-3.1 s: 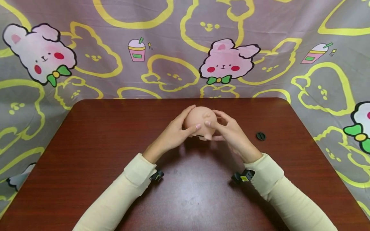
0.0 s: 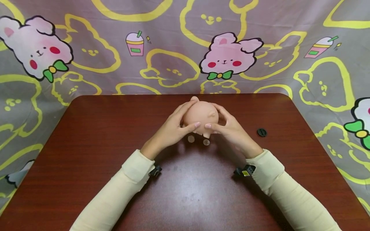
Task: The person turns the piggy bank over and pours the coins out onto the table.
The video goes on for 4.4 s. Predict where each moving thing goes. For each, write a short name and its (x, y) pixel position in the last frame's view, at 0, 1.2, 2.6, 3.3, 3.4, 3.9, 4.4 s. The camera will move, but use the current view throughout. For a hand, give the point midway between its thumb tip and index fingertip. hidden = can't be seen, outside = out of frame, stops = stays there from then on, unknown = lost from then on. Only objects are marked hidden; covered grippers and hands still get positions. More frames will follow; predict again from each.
left hand: (199, 110) (199, 117) (200, 112) (198, 116) (198, 117) stops
right hand: (207, 114) (200, 122) (213, 110) (205, 117) stops

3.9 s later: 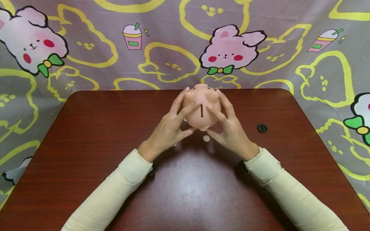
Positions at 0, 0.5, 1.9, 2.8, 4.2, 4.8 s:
left hand: (197, 116) (197, 115) (198, 114) (197, 117) (198, 105) (196, 106)
right hand: (207, 118) (206, 116) (204, 114) (204, 118) (210, 101) (207, 106)

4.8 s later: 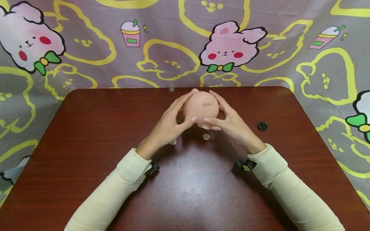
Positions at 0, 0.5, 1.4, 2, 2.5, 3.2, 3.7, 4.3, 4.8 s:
left hand: (196, 105) (193, 103) (198, 115) (197, 121) (197, 113) (198, 112) (197, 112) (197, 116) (197, 118)
right hand: (207, 104) (208, 104) (201, 122) (204, 125) (213, 110) (216, 107) (211, 111) (202, 120) (200, 123)

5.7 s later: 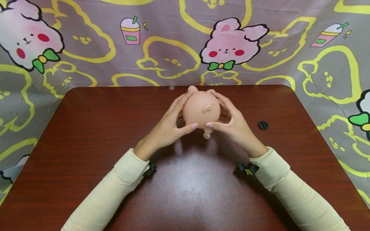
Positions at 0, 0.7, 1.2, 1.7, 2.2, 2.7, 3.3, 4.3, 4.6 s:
left hand: (196, 108) (196, 114) (198, 118) (196, 118) (198, 117) (199, 111) (198, 112) (196, 113) (203, 117)
right hand: (209, 107) (206, 111) (204, 115) (203, 120) (205, 117) (207, 109) (206, 111) (203, 119) (206, 117)

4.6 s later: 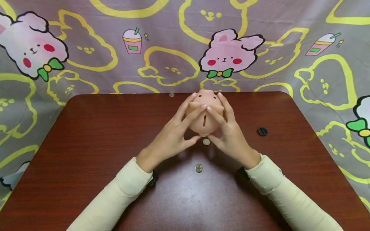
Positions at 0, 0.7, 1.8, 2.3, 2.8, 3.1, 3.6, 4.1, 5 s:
pink piggy bank: (204, 114) (207, 115) (206, 116) (201, 121) (202, 118) (201, 121) (202, 121) (201, 122) (199, 125)
left hand: (202, 123) (204, 125) (200, 121) (199, 129) (201, 131) (199, 131) (198, 115) (197, 115) (198, 134)
right hand: (205, 122) (210, 119) (211, 113) (204, 131) (206, 131) (207, 130) (209, 113) (209, 115) (206, 132)

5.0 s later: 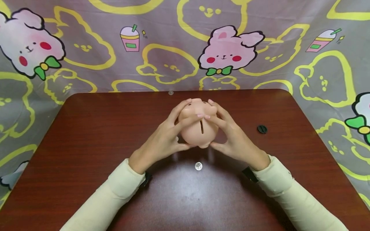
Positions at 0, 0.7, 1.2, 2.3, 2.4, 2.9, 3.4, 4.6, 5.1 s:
pink piggy bank: (198, 124) (201, 124) (203, 125) (201, 123) (201, 121) (198, 119) (201, 115) (200, 118) (204, 115)
left hand: (197, 132) (195, 129) (199, 132) (197, 129) (197, 126) (190, 121) (192, 112) (193, 124) (198, 123)
right hand: (206, 131) (212, 127) (216, 124) (215, 123) (214, 123) (202, 127) (212, 111) (202, 132) (212, 118)

